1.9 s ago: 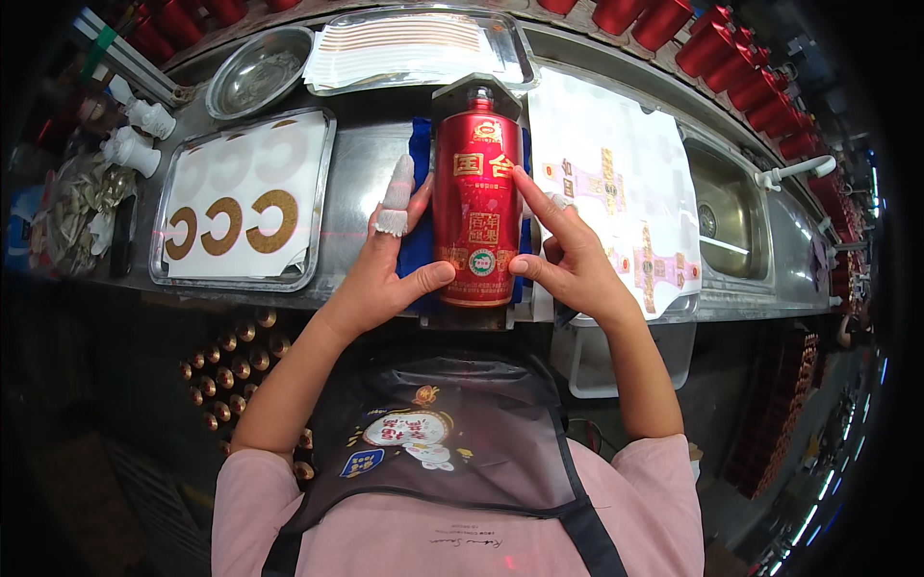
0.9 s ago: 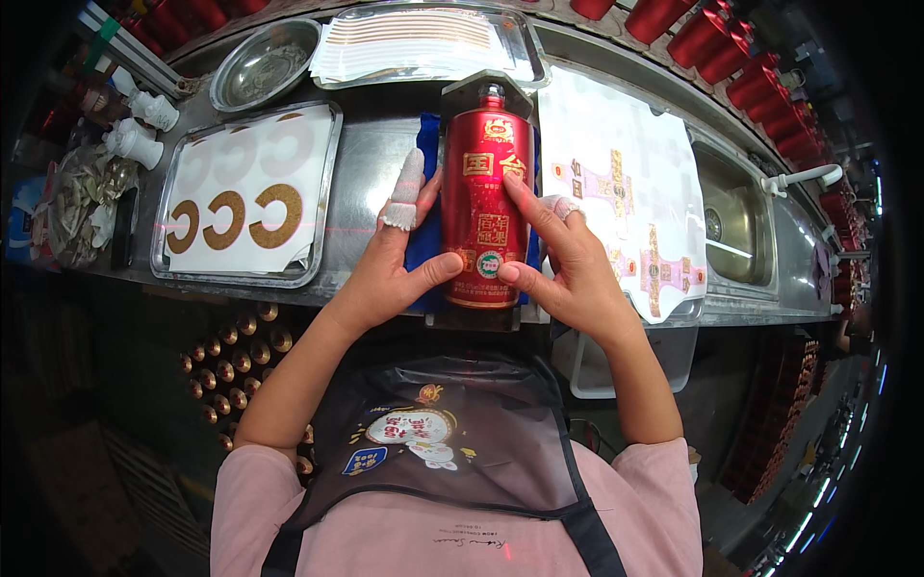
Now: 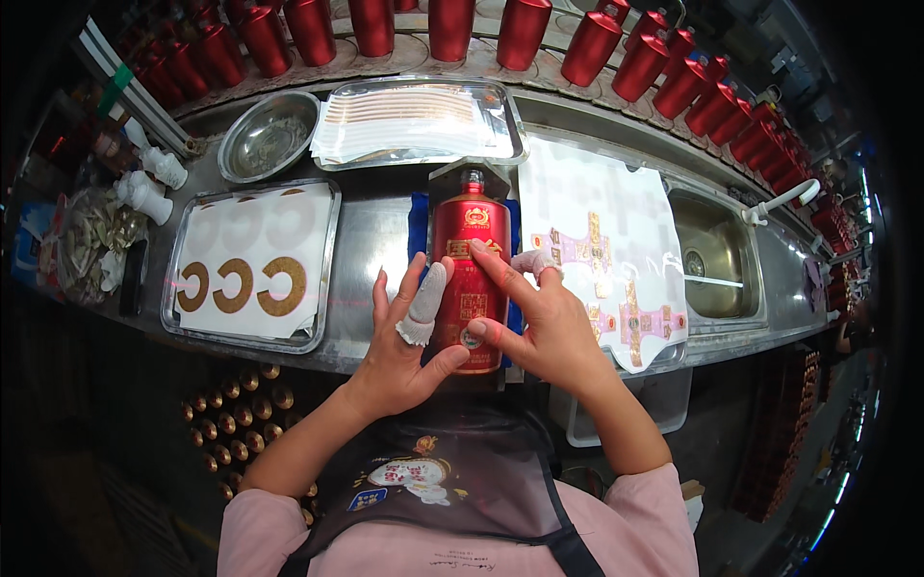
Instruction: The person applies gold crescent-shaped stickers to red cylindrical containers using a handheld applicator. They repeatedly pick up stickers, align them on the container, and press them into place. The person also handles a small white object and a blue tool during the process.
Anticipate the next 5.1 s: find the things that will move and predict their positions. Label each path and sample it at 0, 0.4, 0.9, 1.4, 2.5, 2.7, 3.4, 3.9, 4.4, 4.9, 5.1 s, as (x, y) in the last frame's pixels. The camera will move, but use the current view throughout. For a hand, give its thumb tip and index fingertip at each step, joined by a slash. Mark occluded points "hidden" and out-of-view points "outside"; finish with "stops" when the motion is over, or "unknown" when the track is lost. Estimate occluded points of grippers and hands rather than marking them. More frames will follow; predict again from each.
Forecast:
dark blue scraper: hidden hidden hidden hidden hidden hidden hidden (554, 297) (489, 254) (505, 279) (523, 248)
left hand: (467, 353)/(446, 266) (472, 339)/(465, 262) (471, 337)/(458, 254) unknown
right hand: (474, 331)/(480, 251) (475, 327)/(483, 246) (477, 316)/(487, 229) (475, 306)/(481, 227) (492, 344)/(511, 254) (491, 343)/(510, 254) (505, 320)/(514, 252) (547, 313)/(571, 268) (475, 255)/(461, 228) (502, 277)/(510, 252) (506, 241)/(518, 213)

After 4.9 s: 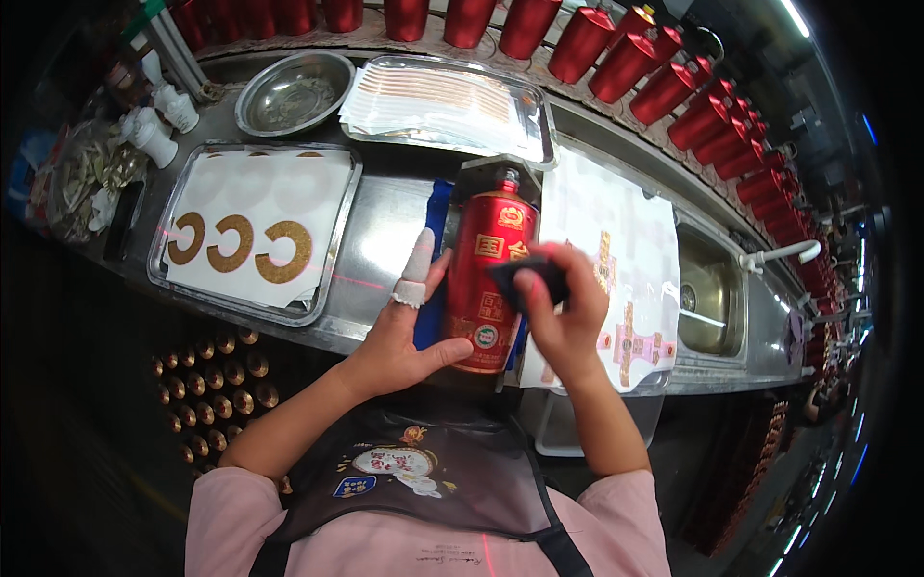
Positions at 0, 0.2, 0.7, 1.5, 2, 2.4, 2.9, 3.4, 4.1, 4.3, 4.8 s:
dark blue scraper: (525, 280) (552, 252) (524, 264) (480, 346) (501, 276) (529, 303) (537, 334) (554, 321) (562, 347) (518, 352) (443, 366)
left hand: (469, 349)/(424, 233) (462, 343)/(424, 235) (436, 335)/(412, 245) (418, 335)/(395, 254) (478, 357)/(488, 270) (474, 361)/(437, 240) (467, 359)/(451, 251) (455, 350)/(448, 241) (472, 347)/(463, 262) (481, 354)/(470, 266) (480, 351)/(467, 265)
right hand: (522, 277)/(536, 254) (536, 243)/(554, 218) (523, 274)/(523, 260) (472, 389)/(457, 378) (500, 290)/(496, 291) (525, 296)/(532, 285) (524, 331)/(539, 326) (548, 309)/(556, 315) (544, 341)/(561, 340) (504, 340)/(519, 337) (455, 373)/(442, 356)

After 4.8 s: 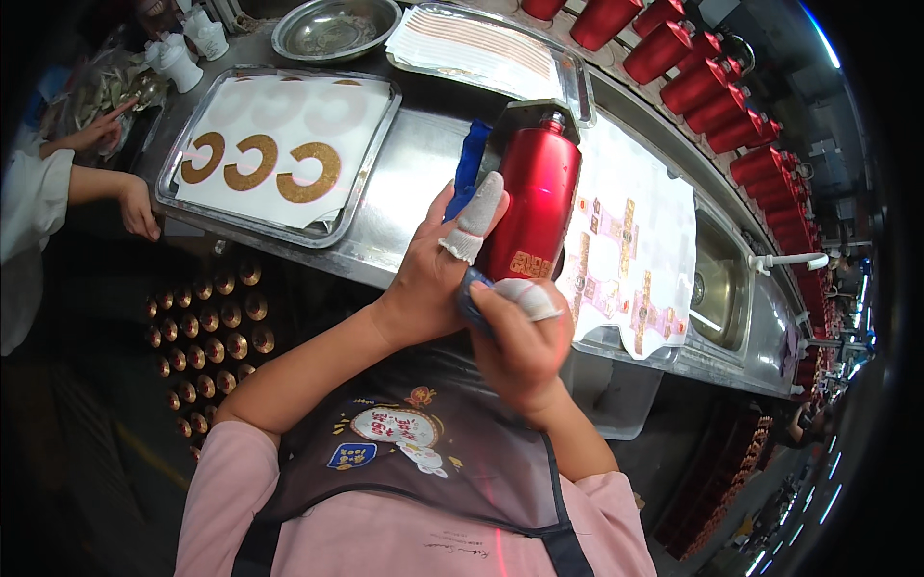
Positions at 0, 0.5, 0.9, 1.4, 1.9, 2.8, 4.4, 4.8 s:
dark blue scraper: (474, 299) (500, 310) (596, 279) (584, 288) (599, 238) (585, 300) (606, 157) (587, 173)
left hand: (510, 290)/(512, 193) (520, 290)/(512, 195) (498, 300)/(523, 237) (504, 302)/(509, 239) (502, 298)/(502, 250) (517, 296)/(528, 243) (520, 298)/(541, 234) (514, 303)/(519, 231)
right hand: (484, 309)/(477, 284) (506, 301)/(511, 297) (581, 281)/(595, 274) (576, 283)/(585, 281) (586, 232)/(601, 228) (567, 305)/(590, 289) (600, 143)/(606, 142) (569, 188)/(586, 177)

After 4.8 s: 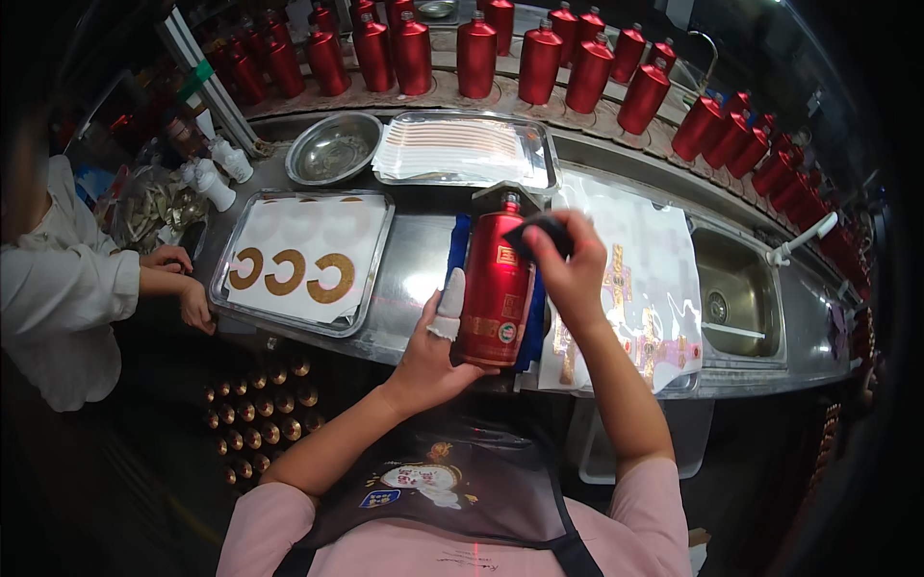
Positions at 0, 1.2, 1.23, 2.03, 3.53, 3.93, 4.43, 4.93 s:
red bottle with gold labels: (497, 286) (500, 287) (500, 286) (505, 284) (509, 277) (390, 391) (186, 564) outside
dark blue scraper: (540, 237) (554, 334) (563, 336) (568, 272) hidden hidden hidden hidden
left hand: (496, 368)/(487, 303) (487, 365)/(470, 289) (489, 364)/(478, 293) (493, 269)/(496, 232) (523, 180)/(506, 190) (321, 311)/(329, 300) (181, 566)/(174, 568) outside
right hand: (528, 254)/(539, 240) (538, 340)/(552, 337) (550, 332)/(561, 333) (548, 269)/(561, 267) (497, 354)/(532, 289) (453, 439)/(445, 372) (380, 429)/(379, 407) (344, 393)/(351, 374)

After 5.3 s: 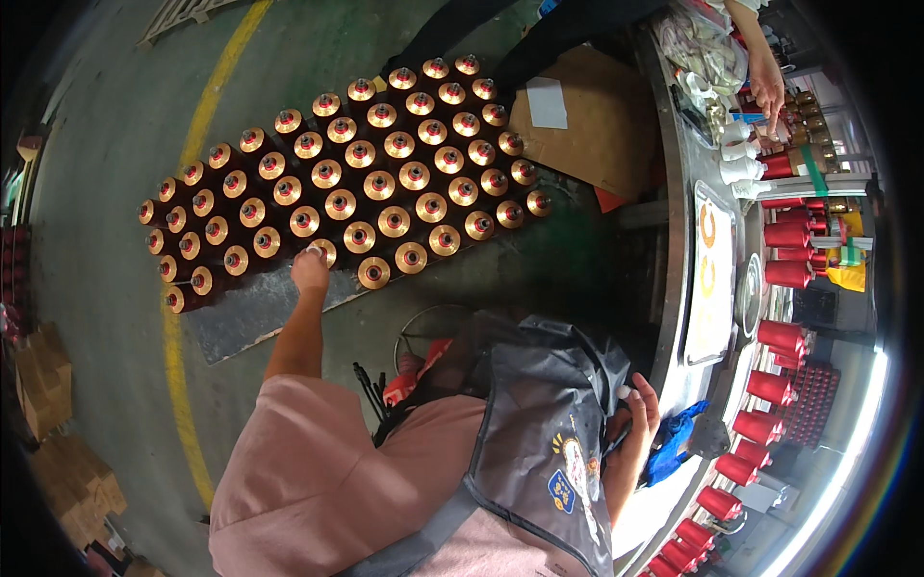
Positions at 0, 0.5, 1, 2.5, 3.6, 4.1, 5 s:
dark blue scraper: hidden (613, 427) (614, 439) (639, 445) (652, 457) (660, 441) (657, 443)
left hand: (324, 257)/(316, 256) (318, 242)/(309, 245) (442, 186)/(430, 176) (589, 217)/(593, 201) (827, 257)/(834, 230) (829, 269)/(825, 247) (821, 293)/(821, 272)
right hand: (638, 391)/(638, 376) (632, 390)/(635, 373) (642, 406)/(647, 388) (663, 419)/(667, 401) (674, 443)/(677, 433) (678, 430)/(679, 421) (674, 431)/(675, 422)

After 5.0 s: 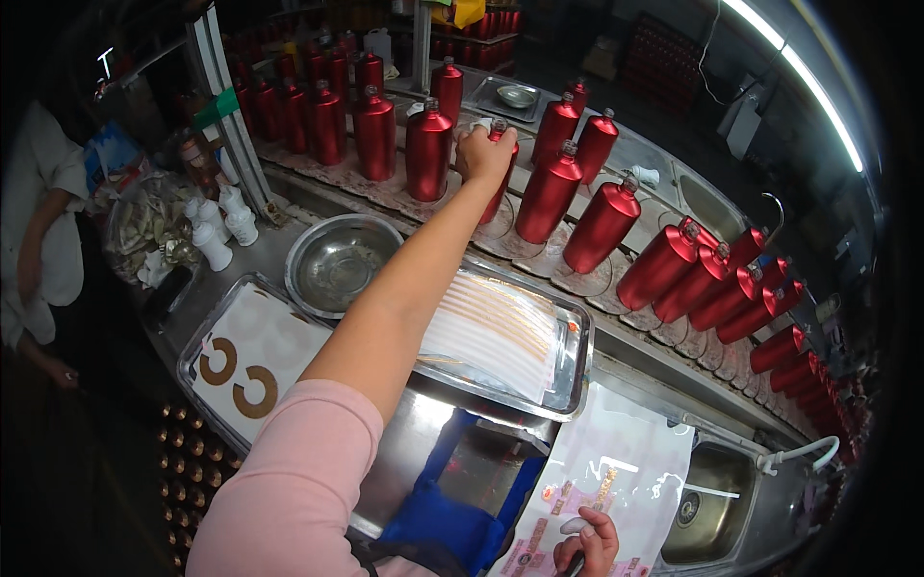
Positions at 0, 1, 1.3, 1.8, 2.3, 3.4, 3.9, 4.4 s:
dark blue scraper: (575, 563) (576, 560) (577, 553) (565, 559) outside outside outside outside
plain red bottle: (375, 137) (375, 137) (417, 149) (451, 159) (402, 202) (314, 497) (279, 446) (279, 446)
left hand: (513, 132)/(488, 128) (493, 110)/(459, 85) (437, 101)/(406, 97) (479, 122)/(461, 126) (350, 147)/(372, 152) (342, 526)/(412, 506) (187, 365)/(183, 345) (229, 348)/(217, 344)
right hand: (584, 525)/(583, 507) (584, 523)/(582, 506) (582, 520)/(581, 505) (571, 523)/(571, 507) (555, 544)/(553, 525) (433, 573)/(438, 544) (438, 542)/(441, 515) (426, 528)/(433, 505)

